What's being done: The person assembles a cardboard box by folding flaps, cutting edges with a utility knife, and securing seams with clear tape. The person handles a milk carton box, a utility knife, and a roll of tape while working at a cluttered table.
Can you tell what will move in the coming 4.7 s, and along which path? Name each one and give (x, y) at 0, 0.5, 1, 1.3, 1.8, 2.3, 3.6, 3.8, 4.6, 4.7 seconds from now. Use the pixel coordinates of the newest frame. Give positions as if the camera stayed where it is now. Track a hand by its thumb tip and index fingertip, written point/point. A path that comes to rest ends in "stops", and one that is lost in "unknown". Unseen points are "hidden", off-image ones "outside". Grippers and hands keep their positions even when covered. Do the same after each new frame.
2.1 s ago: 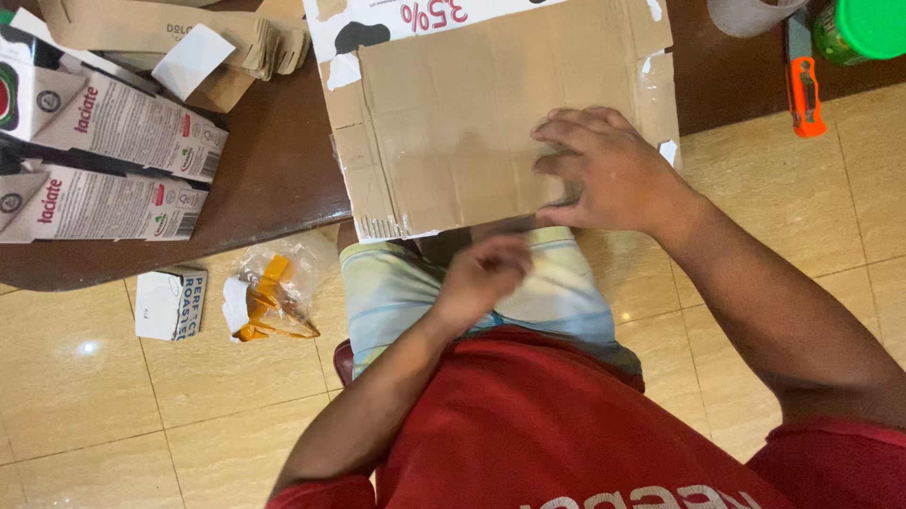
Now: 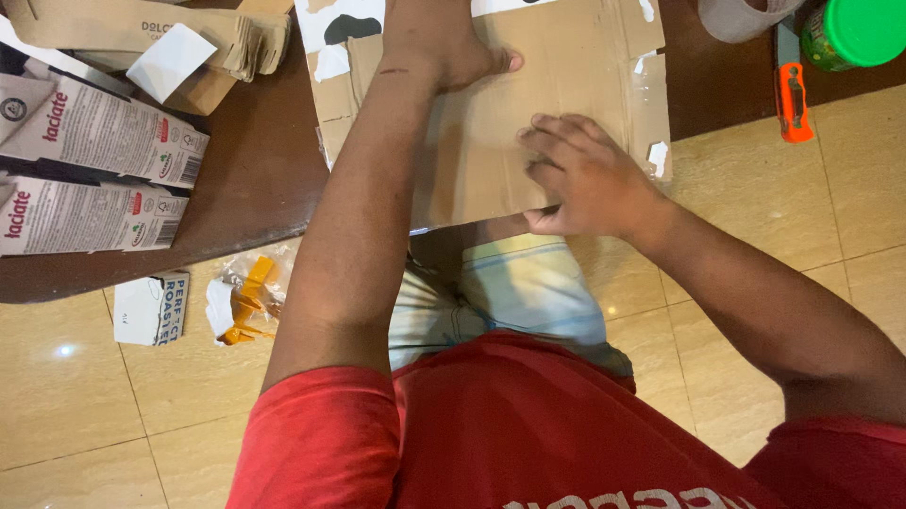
flattened cardboard milk box: (488, 102) (488, 96) (478, 88) (479, 89) (479, 94) (484, 93) (484, 92) (485, 90) (521, 86) (519, 89)
right hand: (530, 212)/(536, 172) (534, 210)/(536, 170) (534, 206)/(534, 164) (549, 208)/(559, 183) (568, 198)/(580, 185) (595, 195)/(597, 183) (632, 189)/(646, 174) (641, 172)/(652, 172) (556, 222)/(552, 206) (533, 226)/(526, 204)

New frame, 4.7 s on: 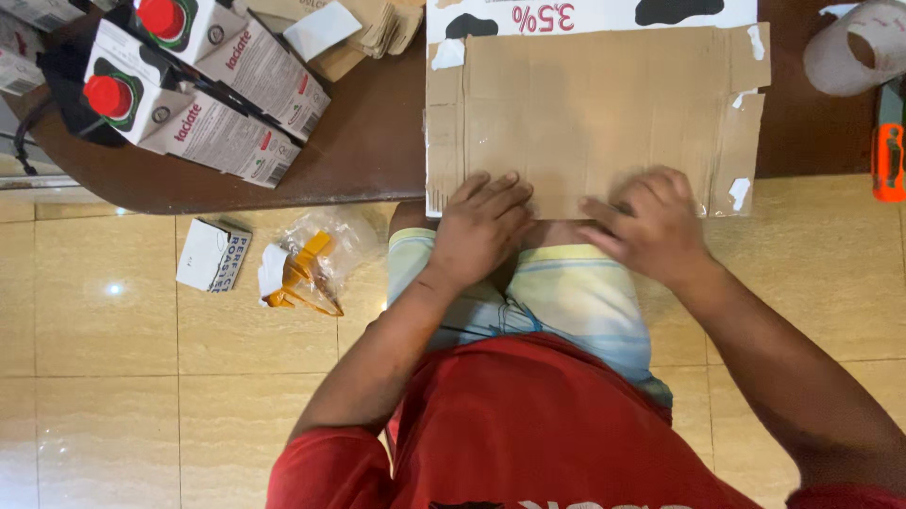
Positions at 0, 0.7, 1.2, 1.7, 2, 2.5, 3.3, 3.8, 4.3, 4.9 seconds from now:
flattened cardboard milk box: (592, 99) (588, 95) (593, 96) (594, 110) (581, 107) (621, 143) (547, 217) (542, 216) (521, 209) (531, 229)
left hand: (531, 225)/(529, 212) (482, 220)/(481, 209) (437, 202)/(456, 186) (434, 224)/(450, 209) (420, 213)/(429, 203) (307, 111)/(302, 103) (505, 146)/(489, 134) (430, 153)/(442, 122) (386, 258)/(359, 223) (414, 281)/(372, 238)
right hand: (586, 228)/(583, 206) (546, 209)/(537, 197) (550, 213)/(540, 199) (556, 225)/(544, 201) (683, 198)/(669, 186) outside (549, 164)/(565, 117) (585, 124)/(586, 106) (667, 196)/(687, 169) (681, 234)/(711, 172)

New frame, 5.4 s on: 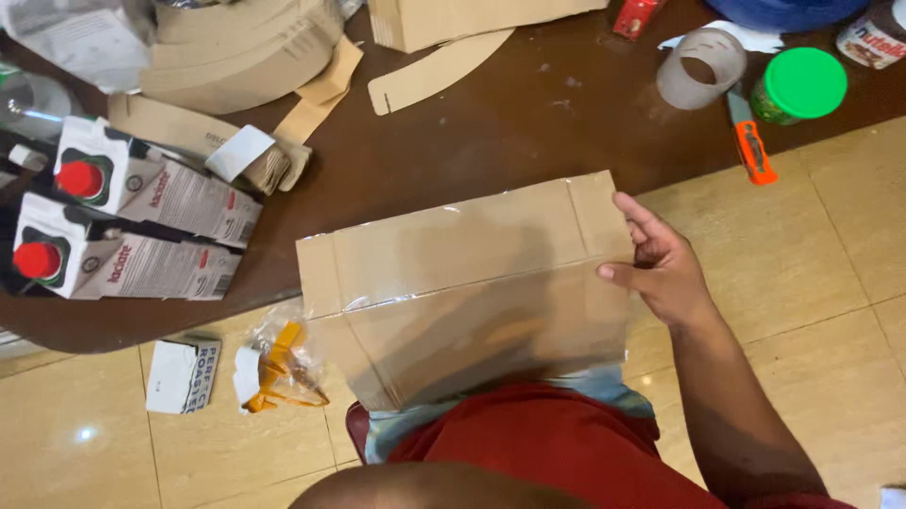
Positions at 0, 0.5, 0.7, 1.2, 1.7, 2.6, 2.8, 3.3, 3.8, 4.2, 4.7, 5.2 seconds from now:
flattened cardboard milk box: (470, 290) (471, 271) (479, 269) (544, 270) (524, 89) (491, 165) (485, 164) (494, 168) (466, 155) (463, 136) (460, 128) (446, 126)
orange utility knife: (750, 139) (750, 139) (750, 139) (750, 139) (750, 139) (750, 139) (750, 139) (750, 139) (752, 83) (698, 94) (596, 67) (581, 65)
left hand: (460, 374)/(444, 338) (433, 344)/(428, 319) (338, 313)/(284, 281) (324, 321)/(289, 266) (294, 183)/(332, 198) (370, 161)/(358, 145) (372, 165)/(357, 148) (378, 170)/(352, 157) (374, 161)/(330, 128) (504, 116)/(490, 22) (513, 108)/(511, 16) (505, 101)/(526, 28)
right hand: (608, 273)/(620, 196) (608, 247)/(617, 190) (615, 244)/(620, 195) (790, 322)/(789, 168) outside (579, 128)/(599, 96) (586, 134)/(603, 98) (622, 134)/(656, 95) (736, 116)/(763, 82) (695, 114)/(690, 84) (602, 86)/(591, 76) (605, 81)/(588, 76)

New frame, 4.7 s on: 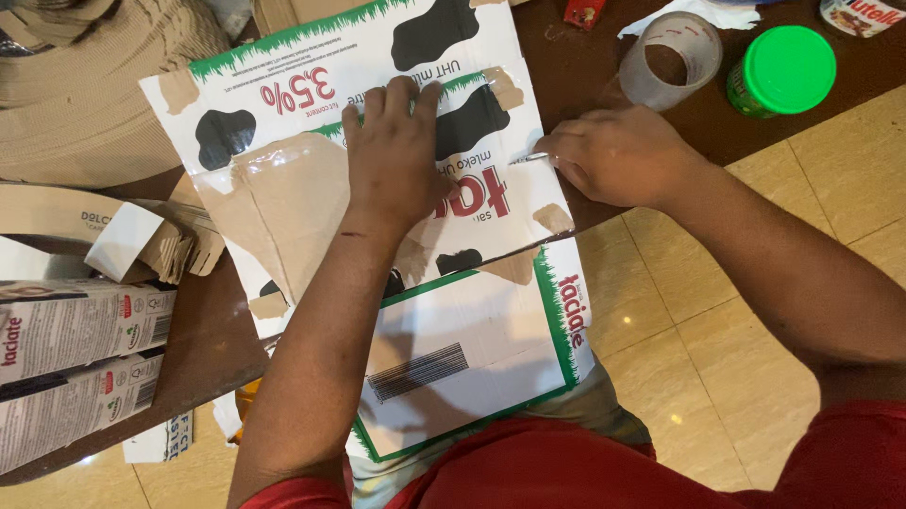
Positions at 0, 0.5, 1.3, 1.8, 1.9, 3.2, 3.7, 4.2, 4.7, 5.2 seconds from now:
flattened cardboard milk box: (389, 226) (372, 221) (376, 229) (390, 254) (394, 271) (417, 253) (422, 251) stops
orange utility knife: (549, 156) (532, 151) (574, 139) (633, 144) (613, 184) hidden (220, 295) (213, 307) (194, 321) (183, 327)
left hand: (453, 189)/(434, 83) (442, 177)/(456, 92) (450, 188)/(458, 95) (454, 193)/(459, 128) (479, 234)/(470, 191) (256, 293)/(270, 274) (268, 290)/(274, 272) (268, 299)/(281, 271) (264, 306)/(276, 282) (253, 308)/(257, 298)
right hand: (558, 161)/(543, 148) (561, 155)/(540, 145) (589, 138)/(577, 131) (617, 157)/(608, 131) (594, 193)/(590, 161) (353, 338)/(326, 273) stops

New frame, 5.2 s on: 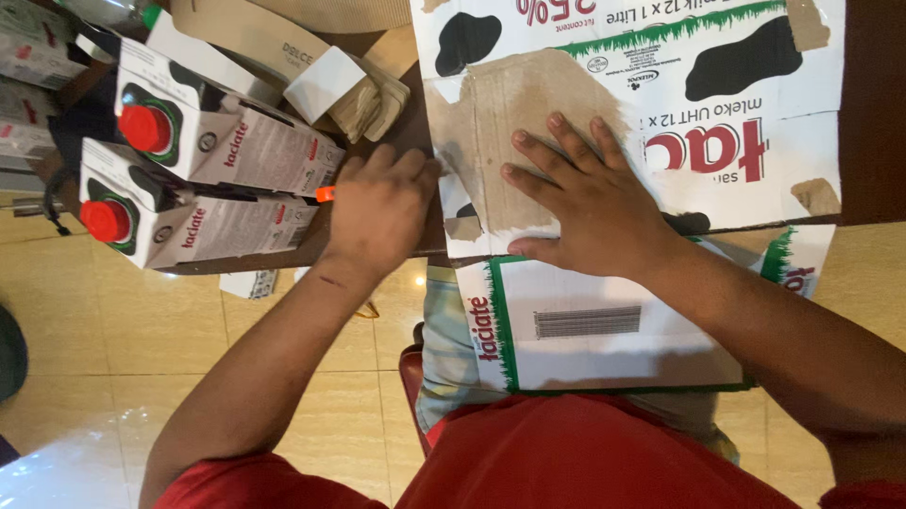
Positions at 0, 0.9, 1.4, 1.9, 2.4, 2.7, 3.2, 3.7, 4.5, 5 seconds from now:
flattened cardboard milk box: (634, 177) (639, 188) (637, 186) (634, 183) (675, 199) (668, 182) (642, 185) (645, 187) stops
orange utility knife: (361, 188) (481, 267) outside outside (642, 166) (632, 150) (566, 207) (504, 261) (505, 258) (572, 227)
left hand: (422, 188)/(426, 178) (471, 229)/(463, 206) (495, 218)/(441, 203) (493, 218)/(454, 189) (508, 250)/(471, 191) (491, 278)/(471, 214) (473, 276)/(462, 217) stops
right hand: (516, 251)/(509, 171) (518, 289)/(516, 208) (886, 180)/(905, 164) outside (614, 203)/(648, 137) (592, 202)/(634, 130) (574, 222)/(569, 193) (525, 276)/(511, 255) (526, 271)/(511, 250) (579, 243)/(567, 216)

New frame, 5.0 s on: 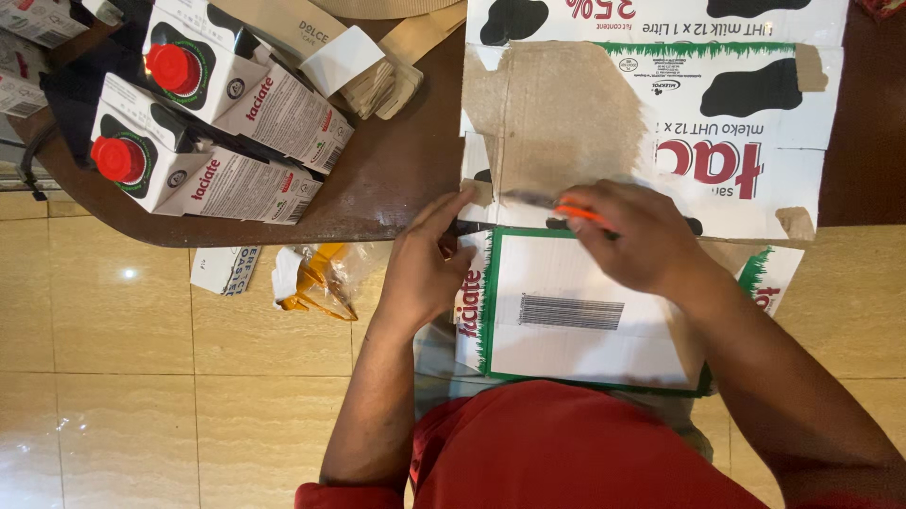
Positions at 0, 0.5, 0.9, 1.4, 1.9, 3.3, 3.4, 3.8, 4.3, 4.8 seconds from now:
flattened cardboard milk box: (640, 181) (643, 178) (637, 175) (634, 173) (627, 149) (617, 136) (618, 138) (621, 135) (629, 144) (632, 147)
orange utility knife: (569, 211) (596, 189) (571, 195) (561, 190) (551, 154) (493, 169) (494, 168) (519, 165) (568, 139) (570, 138)
left hand: (471, 255)/(472, 190) (476, 255)/(461, 255) (477, 248)/(471, 252) (471, 234)/(482, 240) (454, 210)/(460, 227) (465, 192)/(457, 144) (465, 192)/(458, 143) (465, 191)/(457, 144) (471, 197)/(435, 159) (466, 193)/(444, 172)
right hand: (574, 226)/(565, 201) (601, 204)/(597, 180) (560, 232)/(572, 176) (556, 231)/(560, 172) (546, 199)/(551, 141) (501, 180)/(486, 156) (501, 178)/(488, 154) (528, 174)/(517, 154) (564, 148)/(567, 130) (567, 152)/(568, 135)

